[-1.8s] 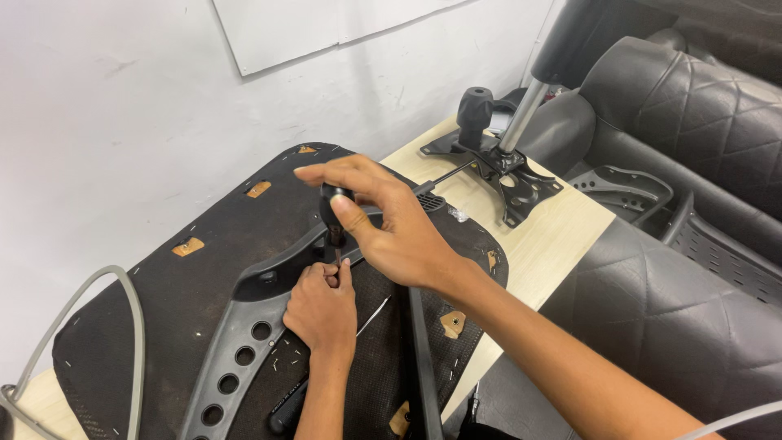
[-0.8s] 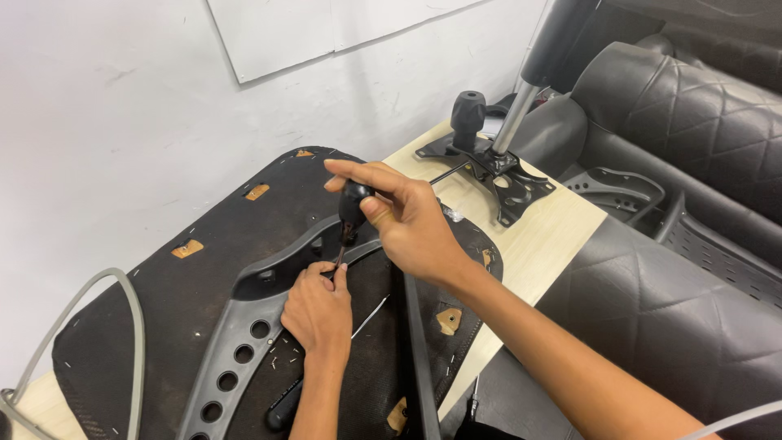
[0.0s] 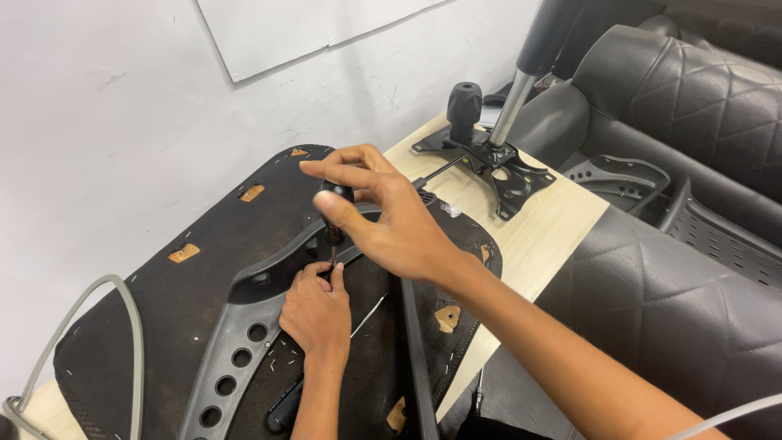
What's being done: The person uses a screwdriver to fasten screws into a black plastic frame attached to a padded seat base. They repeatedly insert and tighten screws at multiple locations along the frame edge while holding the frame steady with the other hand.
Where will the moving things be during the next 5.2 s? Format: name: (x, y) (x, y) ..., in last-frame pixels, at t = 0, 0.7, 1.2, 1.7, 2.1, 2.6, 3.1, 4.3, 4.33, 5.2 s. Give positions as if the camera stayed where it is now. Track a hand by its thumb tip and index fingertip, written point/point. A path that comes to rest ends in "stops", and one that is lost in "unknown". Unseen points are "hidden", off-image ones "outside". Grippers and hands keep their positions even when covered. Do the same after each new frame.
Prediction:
large black-handled screwdriver: (335, 227) (331, 230) (332, 228) (330, 224) (330, 229) (337, 226) (342, 227) (302, 255) (299, 254) (325, 230)
right hand: (322, 202)/(303, 167) (317, 215)/(295, 180) (311, 207)/(296, 188) (301, 211)/(295, 187) (315, 204)/(287, 194) (322, 210)/(293, 195) (348, 208)/(307, 186) (287, 247)/(289, 215) (288, 247)/(289, 214) (318, 215)/(322, 168)

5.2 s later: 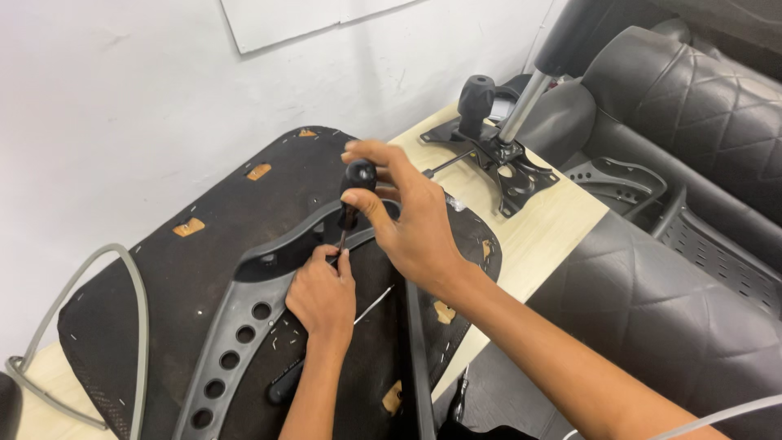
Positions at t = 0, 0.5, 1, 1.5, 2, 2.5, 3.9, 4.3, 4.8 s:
large black-handled screwdriver: (349, 210) (348, 209) (370, 197) (378, 207) (352, 235) (330, 236) (305, 242) (305, 247) (340, 230)
left hand: (344, 255)/(334, 256) (349, 253)/(336, 256) (343, 269)/(337, 262) (342, 274)/(338, 269) (338, 272)/(334, 271) (332, 263)/(326, 266) (324, 265)/(321, 267) stops
right hand: (344, 194)/(351, 148) (333, 217)/(332, 174) (374, 169)/(386, 132) (390, 177)/(400, 147) (371, 223)/(358, 209) (310, 220)/(317, 195) (315, 225)/(313, 214) (345, 196)/(328, 223) (374, 161)/(365, 190)

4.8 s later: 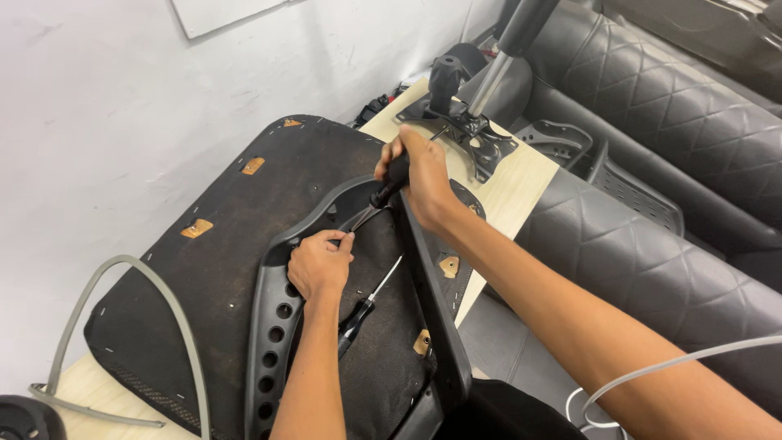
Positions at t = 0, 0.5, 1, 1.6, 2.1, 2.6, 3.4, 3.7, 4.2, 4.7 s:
large black-handled screwdriver: (381, 196) (369, 197) (369, 206) (372, 209) (375, 210) (369, 200) (370, 199) (372, 205) (371, 212) (373, 205)
left hand: (349, 237)/(345, 242) (349, 237)/(344, 241) (350, 239)/(344, 241) (351, 237)/(345, 242) (352, 247)/(344, 250) (352, 251)/(344, 251) (312, 298)/(242, 281) (317, 296)/(251, 279) (317, 300)/(253, 282) (327, 300)/(297, 293)
right hand: (404, 129)/(402, 156) (364, 143)/(372, 173) (366, 154)/(377, 183) (371, 160)/(381, 188) (377, 161)/(386, 188) (354, 129)/(365, 169) (350, 177)/(378, 181) (351, 186)/(373, 180) (353, 198)/(374, 194) (375, 195)/(369, 171)

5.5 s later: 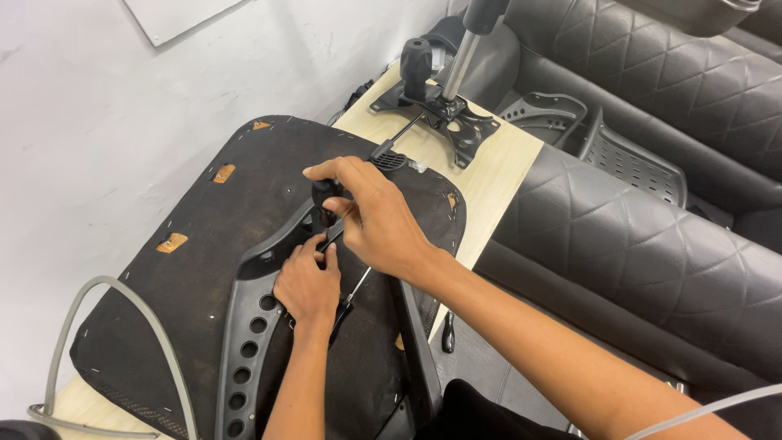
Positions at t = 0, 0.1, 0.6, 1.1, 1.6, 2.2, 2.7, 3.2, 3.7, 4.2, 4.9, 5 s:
large black-handled screwdriver: (325, 213) (326, 209) (321, 214) (323, 212) (318, 211) (326, 218) (331, 223) (330, 228) (337, 220) (330, 214) stops
left hand: (332, 248)/(321, 239) (331, 248)/(322, 239) (330, 246)/(321, 248) (329, 247)/(320, 249) (327, 250)/(319, 242) (329, 259)/(320, 240) stops
right hand: (331, 199)/(308, 169) (331, 198)/(313, 166) (319, 195)/(292, 173) (330, 192)/(303, 161) (326, 195)/(286, 174) (328, 199)/(309, 178) (341, 201)/(310, 186) (340, 217)/(309, 197) (336, 197)/(323, 165) (329, 194)/(328, 173) (336, 197)/(326, 168) (321, 205)/(319, 173)

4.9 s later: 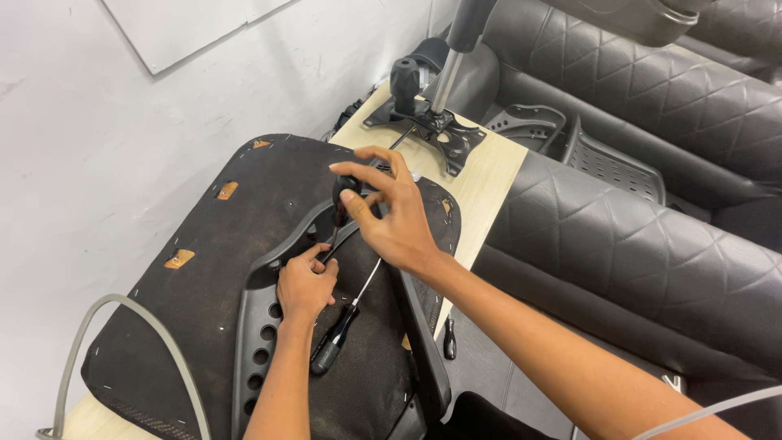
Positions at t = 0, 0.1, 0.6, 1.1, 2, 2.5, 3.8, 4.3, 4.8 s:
large black-handled screwdriver: (340, 214) (340, 218) (335, 210) (341, 209) (351, 222) (360, 222) (416, 240) (425, 251) (409, 277)
left hand: (335, 264)/(331, 250) (336, 264)/(331, 249) (336, 262)/(330, 246) (336, 263)/(331, 247) (333, 308)/(339, 300) (307, 335)/(322, 321) (340, 298)/(337, 243) (336, 301)/(335, 241) (343, 304)/(334, 244)
right hand: (348, 199)/(339, 172) (335, 206)/(334, 176) (328, 195)/(322, 163) (344, 181)/(330, 157) (353, 207)/(345, 190) (367, 206)/(360, 190) (427, 168)/(415, 169) (439, 177)/(426, 181) (404, 206)/(393, 209)

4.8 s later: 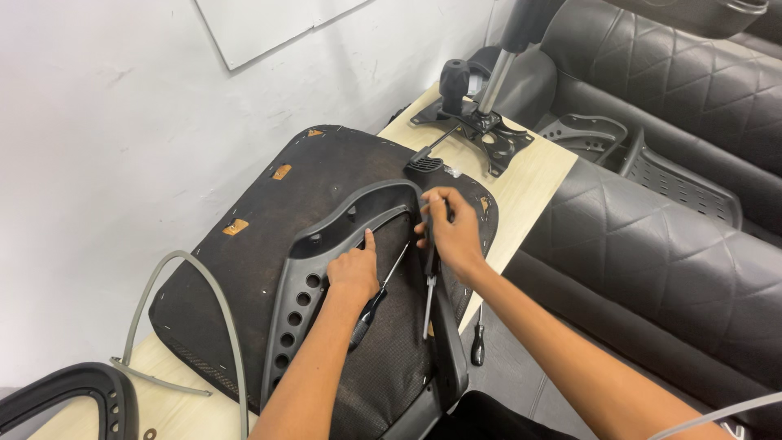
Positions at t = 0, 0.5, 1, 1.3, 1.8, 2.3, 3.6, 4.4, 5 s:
large black-handled screwdriver: (431, 263) (440, 283) (441, 301) (449, 298) (446, 294) (442, 303) (468, 301) (482, 294) (457, 229)
left hand: (368, 285)/(366, 230) (358, 257)/(361, 243) (394, 230)/(394, 227) (407, 235)/(409, 221) (394, 232)/(395, 219) (387, 230)/(389, 224) (404, 246)/(391, 232) (448, 316)/(417, 271) (460, 348)/(430, 300)
right hand: (432, 195)/(422, 198) (417, 211)/(414, 218) (402, 227)/(396, 234) (410, 225)/(402, 237) (396, 229)/(385, 235) (394, 232)/(383, 244) (409, 236)/(420, 252) (427, 237)/(427, 243) (435, 229)/(441, 231)

